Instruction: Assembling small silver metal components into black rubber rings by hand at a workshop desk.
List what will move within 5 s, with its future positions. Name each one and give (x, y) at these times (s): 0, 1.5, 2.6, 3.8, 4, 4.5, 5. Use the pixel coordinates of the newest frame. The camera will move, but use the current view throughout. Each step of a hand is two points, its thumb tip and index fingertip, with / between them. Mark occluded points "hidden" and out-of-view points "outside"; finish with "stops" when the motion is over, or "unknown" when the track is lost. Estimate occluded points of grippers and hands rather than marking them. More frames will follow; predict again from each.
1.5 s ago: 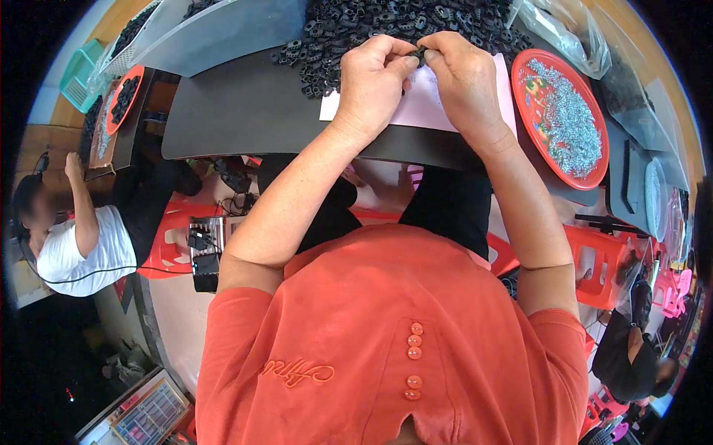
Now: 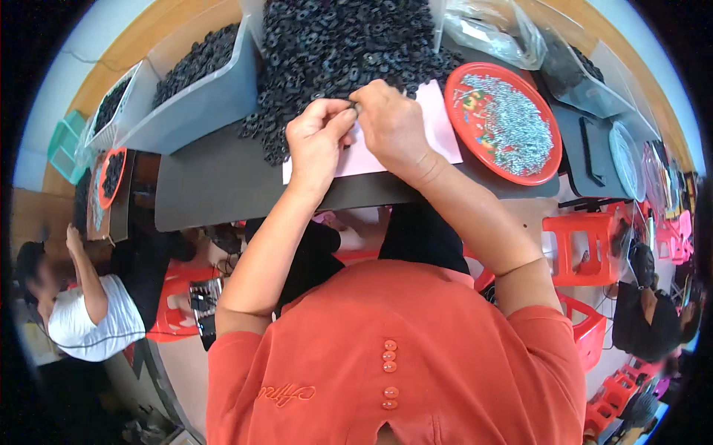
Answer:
black rubber ring: (354, 108) (337, 95) (359, 97) (363, 97) stops
left hand: (351, 112)/(353, 108) (330, 95)/(336, 89) (359, 100)/(359, 97) (360, 103)/(360, 99) (360, 103)/(360, 99) (363, 103)/(363, 99) (361, 106)/(359, 104)
right hand: (355, 113)/(360, 105) (340, 90)/(341, 88) (366, 92)/(368, 90) (368, 92)/(363, 88) (370, 92)/(365, 88) (375, 93)/(368, 86) (369, 97)/(368, 91)

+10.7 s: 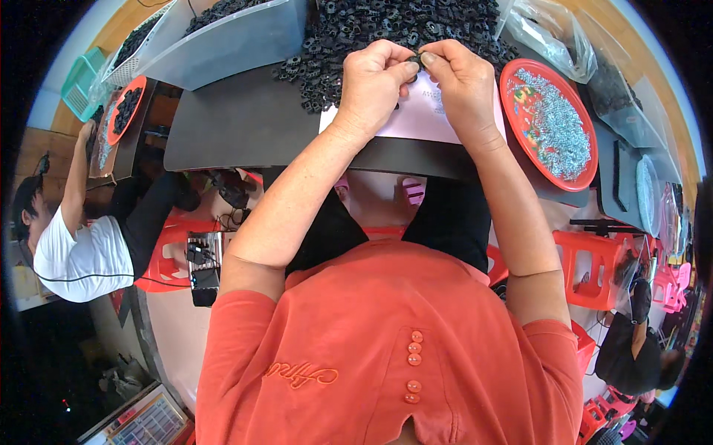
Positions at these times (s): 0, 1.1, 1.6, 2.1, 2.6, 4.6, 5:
left hand: (416, 63)/(416, 61) (412, 68)/(412, 67) (411, 67)/(408, 64) (410, 70)/(406, 65) (407, 64)/(405, 67) (346, 16)/(351, 2) (408, 78)/(405, 66)
right hand: (428, 56)/(426, 54) (424, 61)/(423, 58) (428, 61)/(424, 56) (424, 69)/(424, 63) (423, 61)/(420, 54) (473, 37)/(480, 30) (476, 33)/(479, 28)

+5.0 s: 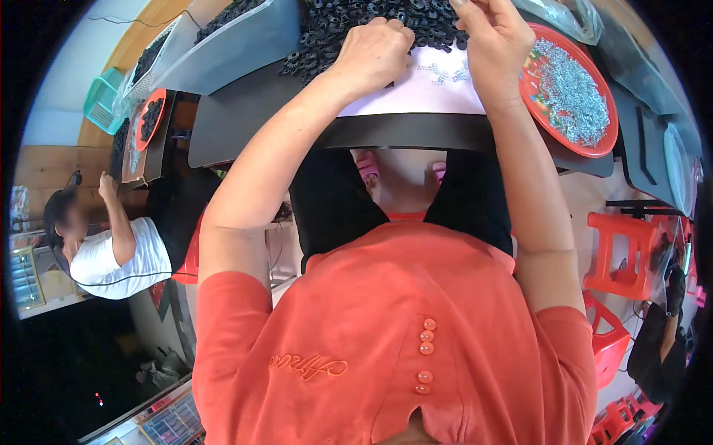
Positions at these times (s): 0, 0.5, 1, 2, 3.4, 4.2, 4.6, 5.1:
black rubber ring: hidden hidden hidden hidden (423, 45) (339, 62) (354, 66) (353, 74)
left hand: (406, 57)/(401, 46) (412, 59)/(415, 52) (429, 35)/(422, 44) (408, 53)/(401, 48) (419, 49)/(421, 44) (337, 64)/(342, 55) (355, 70)/(358, 58) (353, 78)/(356, 67)
right hand: outside outside (451, 20)/(448, 18) (451, 33)/(451, 28) (432, 48)/(419, 33) (476, 401)/(460, 400) (378, 268)/(370, 247) (413, 60)/(411, 57)

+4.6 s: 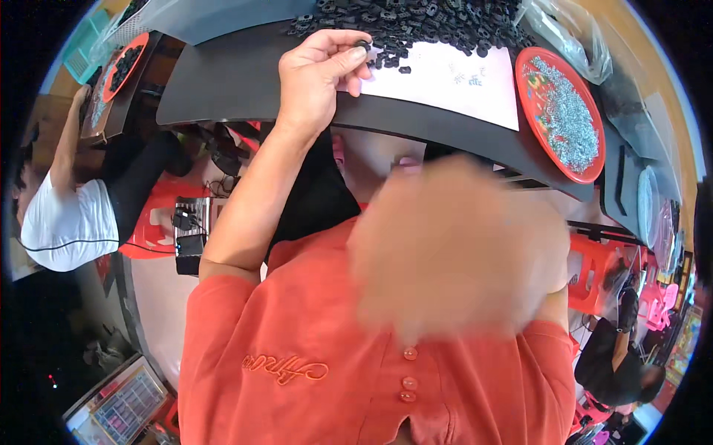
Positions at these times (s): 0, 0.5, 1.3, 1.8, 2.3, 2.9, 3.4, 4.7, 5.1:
black rubber ring: (362, 46) (357, 54) (362, 59) outside (374, 5) (403, 28) (403, 30) stops
left hand: (363, 50)/(367, 39) (357, 58)/(362, 48) (359, 62)/(363, 53) outside (368, 8)/(369, 2) (404, 31)/(403, 26) (402, 33)/(401, 33) (405, 43)/(403, 39) (404, 36)/(402, 34)
right hand: (404, 273)/(388, 248) (418, 53)/(416, 50) (403, 67)/(405, 64) (362, 60)/(362, 56) (365, 61)/(364, 56) (414, 17)/(409, 17) (414, 27)/(408, 23) (416, 38)/(417, 29) (413, 35)/(409, 20)

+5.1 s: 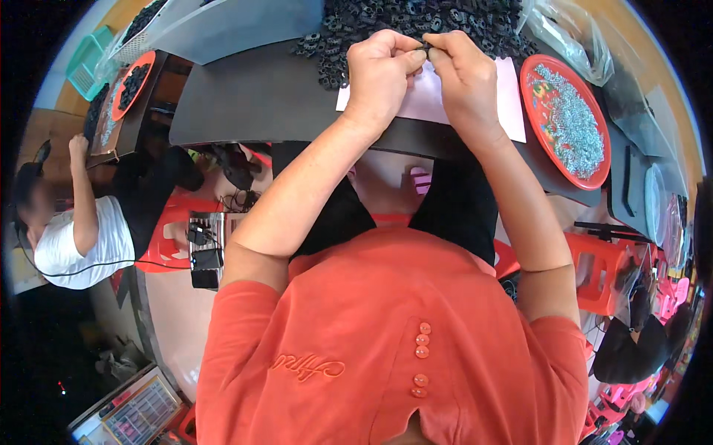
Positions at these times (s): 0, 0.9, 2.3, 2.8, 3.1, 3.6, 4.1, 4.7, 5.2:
small silver metal spring: hidden hidden (438, 77) (430, 76) (446, 66) (463, 67) (443, 46) (438, 61) (429, 58)
left hand: (424, 52)/(422, 50) (394, 10)/(394, 18) (424, 75)/(424, 77) (322, 84)/(321, 69) (364, 51)/(365, 38) (414, 41)/(409, 35) (432, 72)/(428, 62) (430, 65)/(426, 57) (427, 78)/(424, 69)
right hand: (433, 52)/(429, 37) (421, 49)/(443, 14) (448, 73)/(442, 62) (437, 75)/(431, 70) (453, 68)/(446, 61) (469, 68)/(462, 61) (446, 47)/(438, 37) (446, 64)/(444, 52) (438, 60)/(431, 53)

